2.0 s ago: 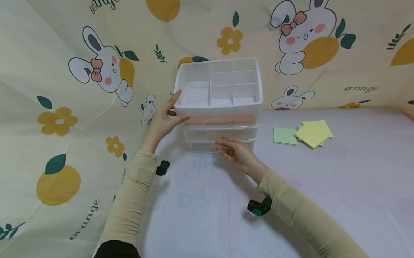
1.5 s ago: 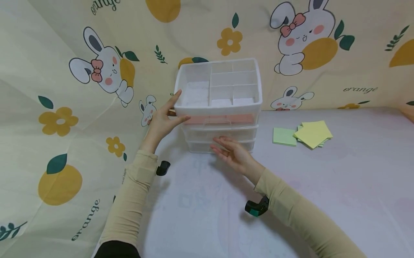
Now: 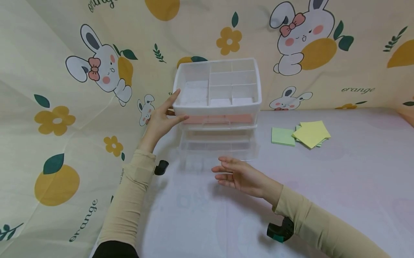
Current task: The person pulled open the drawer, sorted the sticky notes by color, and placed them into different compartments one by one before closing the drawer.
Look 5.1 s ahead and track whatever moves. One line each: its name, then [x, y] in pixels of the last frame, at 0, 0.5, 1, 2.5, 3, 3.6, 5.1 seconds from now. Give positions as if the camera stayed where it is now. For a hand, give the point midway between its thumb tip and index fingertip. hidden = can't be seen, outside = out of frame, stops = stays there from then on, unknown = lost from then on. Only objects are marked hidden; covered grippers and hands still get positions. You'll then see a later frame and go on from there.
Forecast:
yellow sticky note pad: [310, 135] [310, 135] [310, 135] [309, 135] [310, 135] [310, 135] [302, 98]
right hand: [223, 162] [224, 158] [260, 128] [322, 133] [323, 137] [323, 133] [323, 96]

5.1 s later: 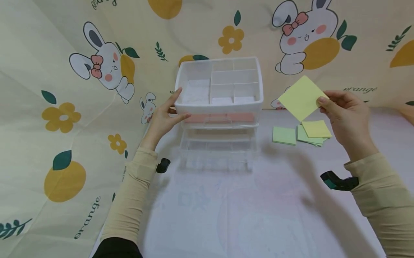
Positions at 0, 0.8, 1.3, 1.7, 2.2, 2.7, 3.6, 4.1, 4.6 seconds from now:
yellow sticky note pad: [303, 98] [248, 110] [218, 126] [205, 134] [200, 143] stops
right hand: [324, 96] [267, 105] [236, 120] [219, 128] [213, 134] [212, 135] [229, 122] [287, 103] [321, 105]

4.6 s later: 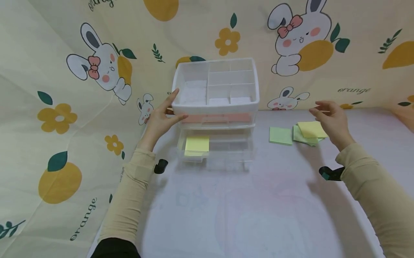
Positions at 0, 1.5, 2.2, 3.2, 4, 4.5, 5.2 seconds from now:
yellow sticky note pad: [312, 130] [315, 125] [314, 106] [259, 114] [236, 138] [233, 144] [229, 137]
right hand: [316, 106] [327, 122] [332, 104] [282, 110] [251, 128] [248, 134] [244, 133]

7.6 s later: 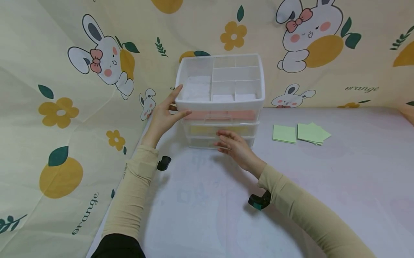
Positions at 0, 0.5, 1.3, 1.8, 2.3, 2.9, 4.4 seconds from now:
clear plastic drawer: [220, 143] [220, 143] [220, 143] [220, 145] [220, 151] [220, 156] [221, 156]
right hand: [222, 134] [224, 141] [225, 143] [226, 145] [223, 154] [223, 168] [290, 124]

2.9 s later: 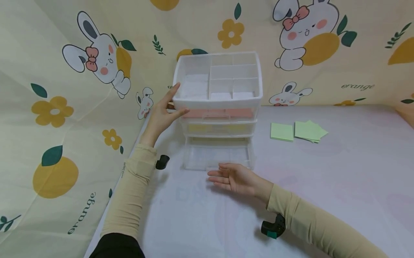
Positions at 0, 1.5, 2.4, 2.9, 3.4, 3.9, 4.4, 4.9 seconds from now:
green sticky note pad: [282, 131] [282, 131] [282, 132] [281, 132] [283, 130] [285, 130] [268, 130] [246, 134]
right hand: [221, 166] [288, 122] [289, 131] [290, 127] [299, 122] [300, 122] [284, 124] [262, 128]

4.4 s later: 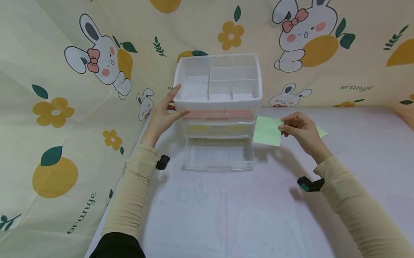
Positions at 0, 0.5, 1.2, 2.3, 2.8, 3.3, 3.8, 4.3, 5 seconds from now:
green sticky note pad: [268, 131] [245, 135] [213, 143] [200, 154] stops
right hand: [283, 125] [262, 129] [227, 136] [212, 147] [212, 150] [225, 143] [279, 125] [305, 120] [319, 131]

